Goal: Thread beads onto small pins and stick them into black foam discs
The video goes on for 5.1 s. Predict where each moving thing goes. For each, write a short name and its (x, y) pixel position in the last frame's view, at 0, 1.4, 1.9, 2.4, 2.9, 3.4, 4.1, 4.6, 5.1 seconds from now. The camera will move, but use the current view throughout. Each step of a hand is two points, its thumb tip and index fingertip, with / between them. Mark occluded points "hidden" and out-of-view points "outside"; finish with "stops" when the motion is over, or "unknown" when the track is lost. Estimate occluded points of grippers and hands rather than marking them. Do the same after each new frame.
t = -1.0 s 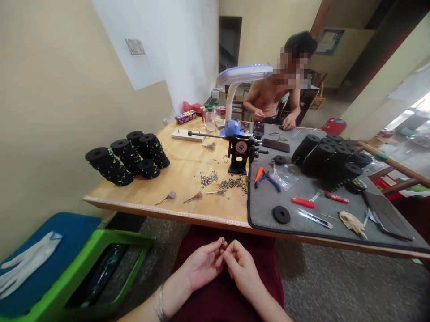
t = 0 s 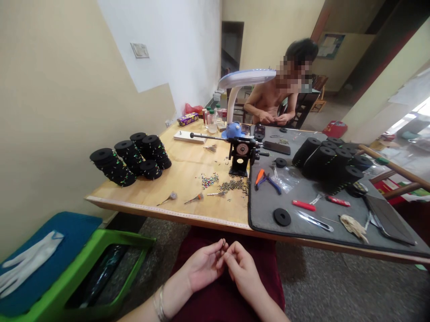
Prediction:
white-stemmed bundle of pins: (218, 194) (218, 194) (218, 194) (218, 194) (218, 194) (218, 194) (218, 194) (221, 194) (227, 248)
thin line with small beads: (226, 249) (227, 244) (225, 245) (241, 237) (251, 231) (251, 250) (237, 244) (235, 247) (234, 249)
left hand: (223, 241)/(225, 242) (227, 245)/(227, 247) (222, 239)/(219, 241) (215, 228)/(209, 227) (218, 221)/(211, 218) (244, 232)/(236, 237) (238, 227)/(235, 231) (218, 196)/(223, 191) (235, 244)/(228, 244)
right hand: (224, 250)/(228, 260) (226, 246)/(230, 255) (226, 247)/(228, 256) (245, 237)/(242, 240) (253, 231)/(249, 233) (253, 238)/(247, 221) (238, 247)/(240, 255) (247, 240)/(248, 247) (242, 244)/(242, 252)

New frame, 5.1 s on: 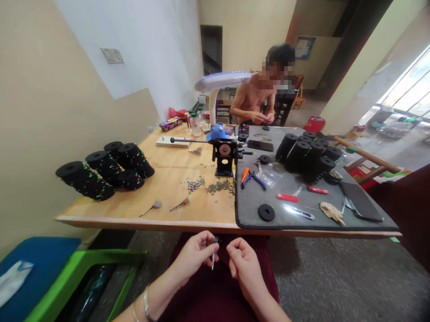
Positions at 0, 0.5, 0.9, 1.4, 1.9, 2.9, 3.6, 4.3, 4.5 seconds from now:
white-stemmed bundle of pins: (214, 250) (217, 258) (219, 257) (218, 256) (213, 249) (215, 251) (216, 251) (212, 243) (208, 239)
left hand: (222, 244)/(216, 245) (225, 256)/(216, 258) (226, 254)/(218, 256) (224, 253)/(221, 256) (220, 247)/(216, 251) (220, 253)/(220, 256) (223, 254)/(221, 259) (218, 243)/(219, 248) (215, 240)/(215, 244)
right hand: (228, 243)/(230, 251) (220, 248)/(224, 257) (221, 247)/(225, 256) (223, 246)/(227, 253) (221, 251)/(226, 262) (222, 248)/(224, 256) (227, 244)/(228, 252) (223, 257)/(228, 262) (225, 258)/(229, 261)

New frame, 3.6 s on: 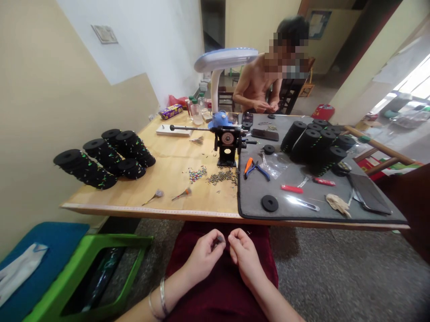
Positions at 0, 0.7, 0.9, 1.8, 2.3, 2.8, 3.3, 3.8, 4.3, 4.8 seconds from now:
white-stemmed bundle of pins: (218, 240) (215, 232) (210, 228) (210, 233) (212, 235) (215, 239) (219, 244) (220, 243) (217, 238) (215, 234)
left hand: (226, 243)/(224, 247) (221, 233)/(222, 237) (217, 229)/(217, 233) (224, 234)/(222, 237) (221, 236)/(220, 241) (222, 234)/(220, 237) (226, 239)/(219, 244) (227, 240)/(220, 245) (226, 236)/(222, 241) (223, 233)/(219, 237)
right hand: (229, 233)/(231, 240) (225, 246)/(231, 250) (228, 246)/(231, 249) (226, 241)/(230, 248) (220, 240)/(223, 244) (227, 234)/(230, 241) (225, 235)/(228, 242) (223, 236)/(226, 243) (226, 234)/(229, 240) (223, 239)/(227, 247)

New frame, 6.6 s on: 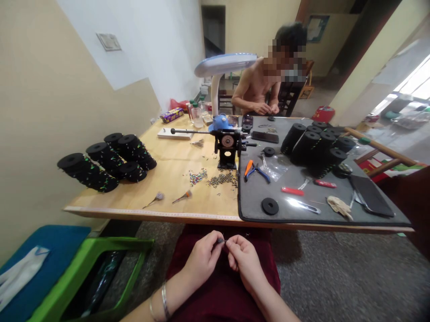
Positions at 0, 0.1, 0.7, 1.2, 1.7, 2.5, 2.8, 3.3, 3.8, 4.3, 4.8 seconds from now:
white-stemmed bundle of pins: (220, 241) (220, 241) (220, 243) (214, 241) (210, 233) (208, 236) (213, 241) (208, 201) (202, 194) stops
gray-headed bundle of pins: (158, 198) (158, 198) (158, 198) (158, 198) (158, 198) (158, 198) (158, 198) (158, 198) (157, 196) (198, 238) (216, 244)
left hand: (221, 242)/(223, 246) (221, 243)/(224, 247) (224, 248)/(225, 251) (224, 242)/(225, 244) (216, 230)/(218, 231) (223, 235)/(221, 243) (222, 239)/(223, 247) (208, 204)/(212, 193) (158, 199)/(156, 190) (201, 242)/(200, 238) (223, 250)/(221, 250)
right hand: (227, 238)/(228, 246) (227, 238)/(228, 246) (231, 235)/(233, 244) (225, 241)/(228, 248) (229, 254)/(231, 256) (224, 243)/(226, 249) (220, 240)/(221, 242) (229, 234)/(232, 240) (229, 236)/(231, 242) (227, 234)/(230, 241) (221, 240)/(225, 247)

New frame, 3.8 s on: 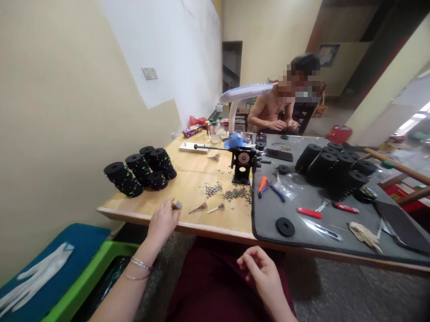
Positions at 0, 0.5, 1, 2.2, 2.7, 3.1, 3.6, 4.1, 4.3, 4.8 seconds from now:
gray-headed bundle of pins: (176, 206) (213, 253) (230, 261) (231, 262) (223, 258) (222, 255) (224, 259) (226, 264) stops
left hand: (177, 209)/(176, 200) (217, 257)/(214, 253) (237, 269)/(235, 269) (239, 269)/(235, 269) (235, 262)/(231, 266) (232, 258)/(228, 262) (228, 260)/(229, 262) (228, 264)/(230, 267) (229, 268)/(231, 272) (235, 268)/(234, 275)
right hand: (244, 254)/(245, 261) (242, 252)/(244, 261) (236, 258)/(238, 266) (236, 257)/(240, 266) (238, 259)/(241, 271) (234, 264)/(238, 275) (233, 265)/(237, 274) (235, 261)/(238, 271) (236, 259)/(237, 268) (240, 256)/(242, 267)

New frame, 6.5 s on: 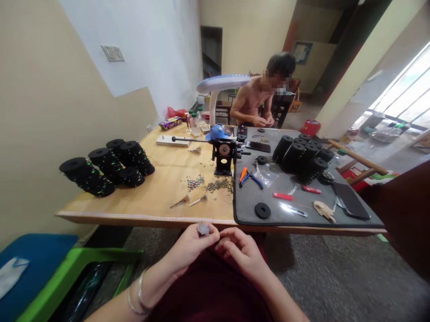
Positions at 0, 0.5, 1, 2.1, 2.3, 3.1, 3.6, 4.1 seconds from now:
gray-headed bundle of pins: (203, 231) (154, 199) (159, 197) stops
thin line with small beads: (220, 237) (222, 237) (223, 237) (235, 242) (236, 248) (232, 243) stops
silver thread snips: (294, 211) (294, 211) (294, 211) (288, 205) (288, 205) (236, 250) (237, 248) (240, 244)
left hand: (222, 234)/(216, 240) (159, 200)/(158, 199) (213, 231)/(214, 231) (233, 244)/(226, 250) (232, 246)/(225, 252) (230, 255)/(227, 262) stops
right hand: (225, 242)/(221, 238) (227, 233)/(230, 240) (227, 235)/(228, 242) (294, 209)/(291, 205) (294, 207)/(292, 208) (238, 255)/(236, 260) (239, 252)/(238, 260) (243, 248)/(242, 255)

